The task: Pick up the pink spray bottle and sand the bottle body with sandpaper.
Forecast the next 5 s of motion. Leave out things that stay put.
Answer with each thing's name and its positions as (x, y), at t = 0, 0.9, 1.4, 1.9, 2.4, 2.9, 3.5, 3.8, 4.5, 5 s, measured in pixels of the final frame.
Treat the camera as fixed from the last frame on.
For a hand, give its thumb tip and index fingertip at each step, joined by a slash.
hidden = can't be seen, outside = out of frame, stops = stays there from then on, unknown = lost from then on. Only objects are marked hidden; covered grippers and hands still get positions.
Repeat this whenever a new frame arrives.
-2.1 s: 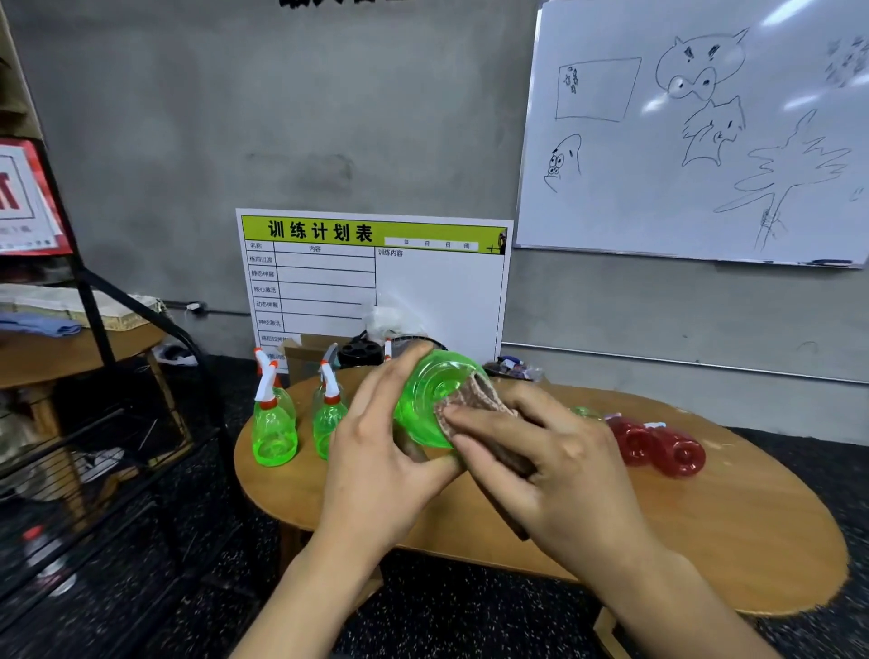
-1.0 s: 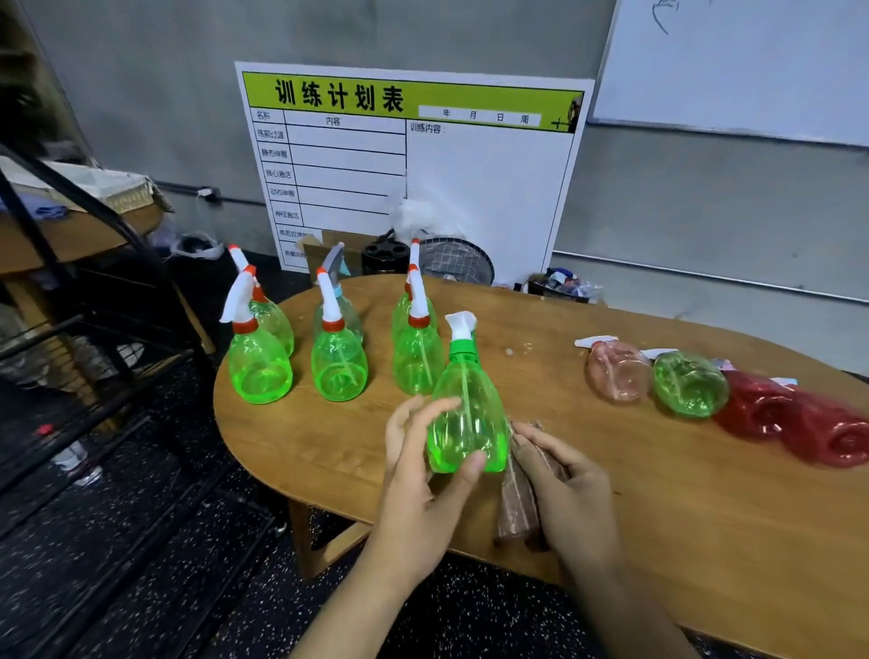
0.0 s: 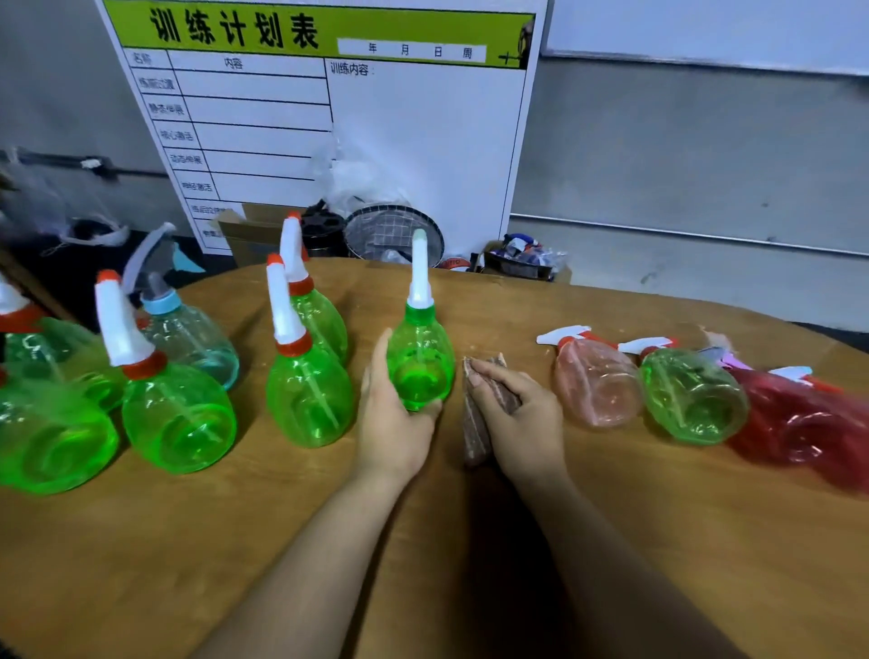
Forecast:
green spray bottle with green collar: (420, 351) (413, 330) stops
pink spray bottle: (595, 379) (595, 379) (592, 367) (637, 279) hidden hidden hidden hidden hidden hidden
folded brown sandpaper: (482, 408) (639, 507) (710, 498) outside hidden hidden hidden hidden hidden hidden
left hand: (438, 408)/(389, 333) (610, 398)/(567, 323) (648, 397)/(590, 364) (689, 291)/(643, 244) unknown
right hand: (473, 381)/(471, 360) (623, 470)/(620, 442) (700, 465)/(703, 441) (867, 366)/outside unknown

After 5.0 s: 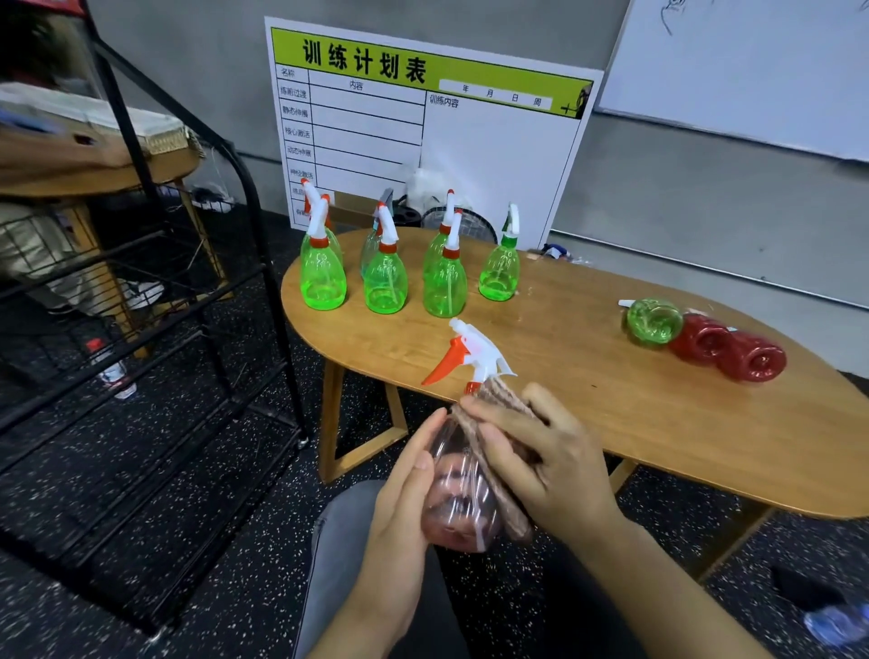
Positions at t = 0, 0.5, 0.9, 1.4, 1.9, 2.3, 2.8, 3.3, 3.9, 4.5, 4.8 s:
folded brown sandpaper: (498, 455) (496, 477) (518, 453) (502, 485) (508, 468) (512, 465) (479, 499) (518, 461) (474, 511) (473, 508) (508, 470)
left hand: (446, 449)/(453, 411) (439, 450)/(454, 415) (497, 486)/(457, 413) (444, 450)/(449, 410) (457, 464)/(465, 423) (453, 457)/(465, 420) (437, 462)/(457, 419) (500, 493)/(468, 417) (435, 450)/(450, 415) (440, 444)/(447, 411) (451, 463)/(461, 418)
right hand: (489, 418)/(467, 390) (478, 468)/(457, 437) (514, 413)/(497, 381) (482, 465)/(463, 430) (498, 424)/(477, 395) (489, 443)/(469, 413) (454, 517)/(433, 491) (515, 415)/(500, 385) (453, 535)/(430, 507) (446, 533)/(424, 500) (489, 434)/(471, 398)

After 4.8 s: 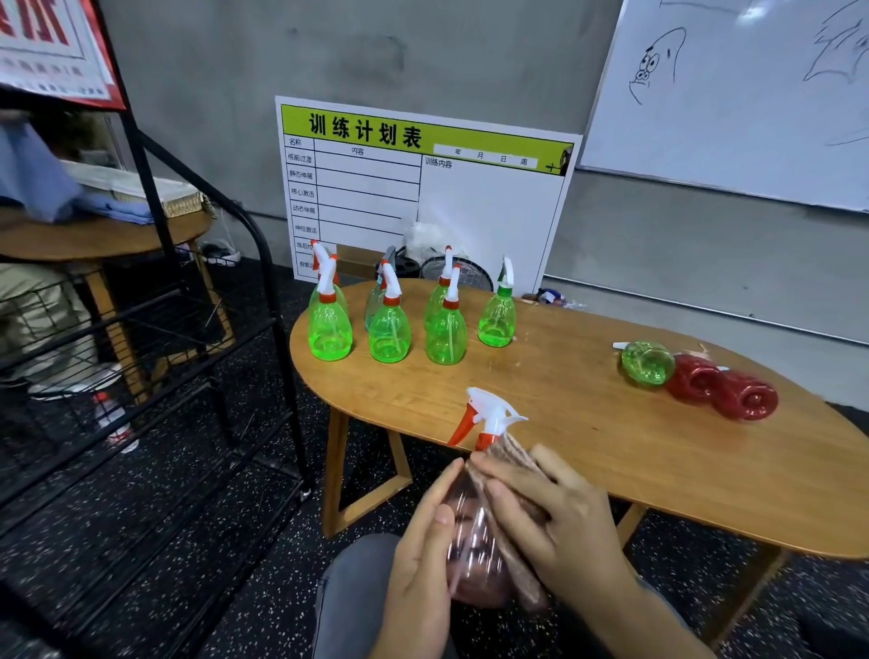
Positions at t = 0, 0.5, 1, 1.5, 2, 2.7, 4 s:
pink spray bottle: (475, 523) (483, 505) (473, 513) (471, 517) (484, 528) (476, 524) (499, 538)
folded brown sandpaper: (515, 516) (500, 533) (525, 496) (506, 541) (519, 515) (511, 531) (535, 526)
left hand: (460, 511)/(468, 466) (443, 507)/(465, 468) (489, 522)/(460, 461) (448, 508)/(462, 466) (464, 520)/(477, 474) (453, 500)/(463, 466) (486, 525)/(481, 476)
right hand: (495, 481)/(476, 447) (477, 555)/(457, 521) (515, 465)/(503, 436) (490, 514)/(475, 477) (508, 475)/(494, 444) (493, 500)/(482, 464) (527, 488)/(513, 457)

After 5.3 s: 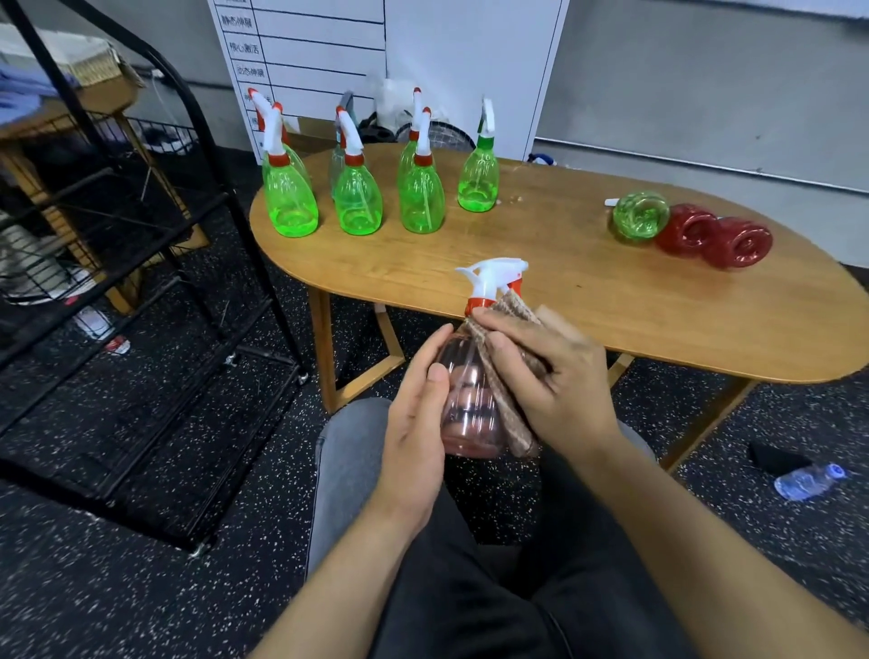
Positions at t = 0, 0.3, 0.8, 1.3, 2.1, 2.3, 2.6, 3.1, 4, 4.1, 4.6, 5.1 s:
pink spray bottle: (471, 383) (465, 366) (467, 371) (456, 372) (445, 353) (452, 364) (451, 365) (461, 374) (450, 364) stops
folded brown sandpaper: (508, 370) (485, 403) (520, 353) (491, 374) (464, 390) (484, 378) (480, 383) (500, 356) (486, 361) (484, 378) (483, 363) (489, 361)
left hand: (443, 366)/(450, 331) (432, 362)/(445, 326) (492, 378)/(450, 323) (439, 359)/(439, 323) (414, 353)/(425, 315) (430, 362)/(440, 320) (428, 359)/(440, 318) (449, 348)/(445, 320) (425, 352)/(437, 315) stops
right hand: (503, 333)/(492, 303) (461, 424)/(446, 398) (517, 315)/(505, 285) (484, 340)/(470, 308) (439, 411)/(420, 380) (468, 352)/(448, 321) (464, 370)/(447, 339) (489, 316)/(475, 292) (475, 321)/(460, 291) (461, 357)/(444, 321) (474, 327)/(457, 293) (479, 319)/(461, 289)

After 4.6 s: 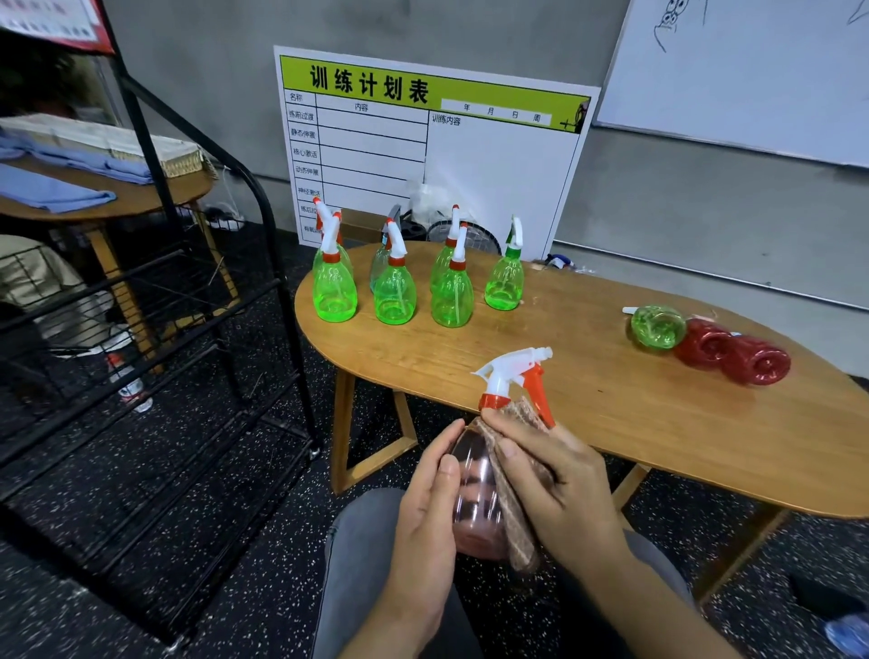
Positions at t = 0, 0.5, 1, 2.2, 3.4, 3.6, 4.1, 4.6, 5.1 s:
pink spray bottle: (481, 480) (482, 481) (483, 480) (483, 460) (481, 460) (489, 479) (489, 465) (481, 458) (476, 465)
folded brown sandpaper: (516, 480) (521, 478) (524, 480) (507, 491) (507, 487) (531, 473) (539, 458) (493, 500) (500, 485)
left hand: (458, 460)/(469, 424) (460, 464)/(468, 426) (467, 456)/(470, 422) (459, 463)/(464, 418) (455, 460)/(468, 418) (479, 458)/(474, 420) (474, 465)/(467, 412) (449, 460)/(467, 419) (442, 456)/(465, 422)
right hand: (508, 442)/(493, 407) (513, 434)/(497, 403) (515, 440)/(499, 405) (482, 499)/(466, 464) (484, 493)/(465, 460) (526, 430)/(512, 396) (532, 416)/(521, 377) (471, 527)/(451, 496) (471, 490)/(453, 457)

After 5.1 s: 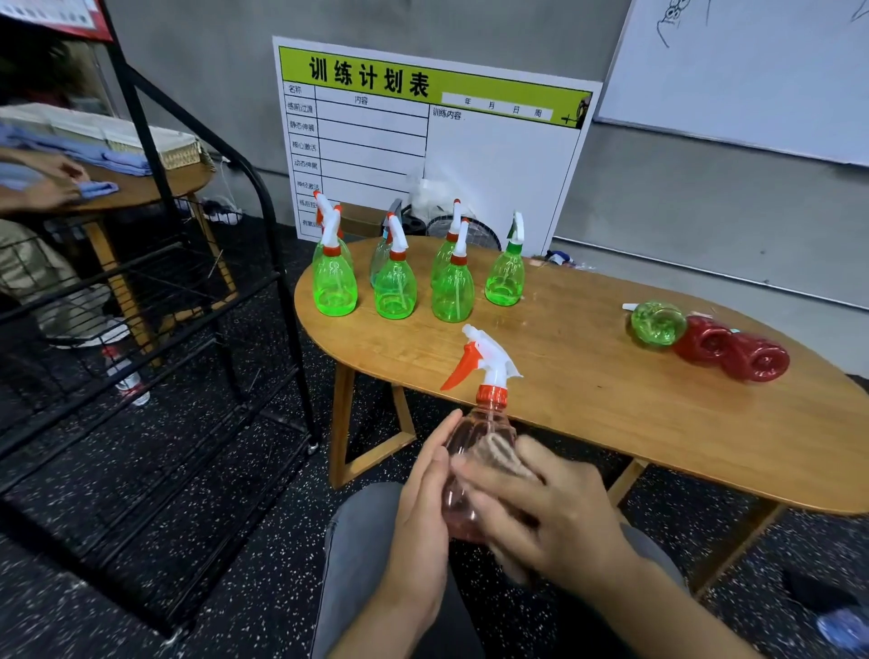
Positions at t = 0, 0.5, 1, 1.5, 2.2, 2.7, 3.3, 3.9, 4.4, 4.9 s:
pink spray bottle: (479, 459) (481, 465) (498, 471) (497, 467) (501, 475) (506, 482) (506, 481) (493, 473) (496, 474) (501, 484)
folded brown sandpaper: (504, 478) (527, 468) (536, 419) (544, 389) (553, 389) (539, 381) (538, 374) (539, 401) (554, 394) (532, 383)
left hand: (445, 450)/(468, 416) (495, 455)/(467, 412) (511, 478)/(479, 416) (520, 493)/(479, 419) (522, 503)/(485, 423) (525, 512)/(490, 427) (521, 509)/(490, 430) (515, 502)/(478, 422) (519, 503)/(483, 424) (520, 512)/(487, 430)
right hand: (475, 484)/(457, 451) (517, 438)/(509, 397) (517, 407)/(512, 375) (522, 386)/(516, 351) (526, 384)/(522, 352) (515, 382)/(511, 350) (510, 371)/(509, 342) (517, 396)/(510, 367) (531, 381)/(526, 355) (514, 355)/(502, 332)

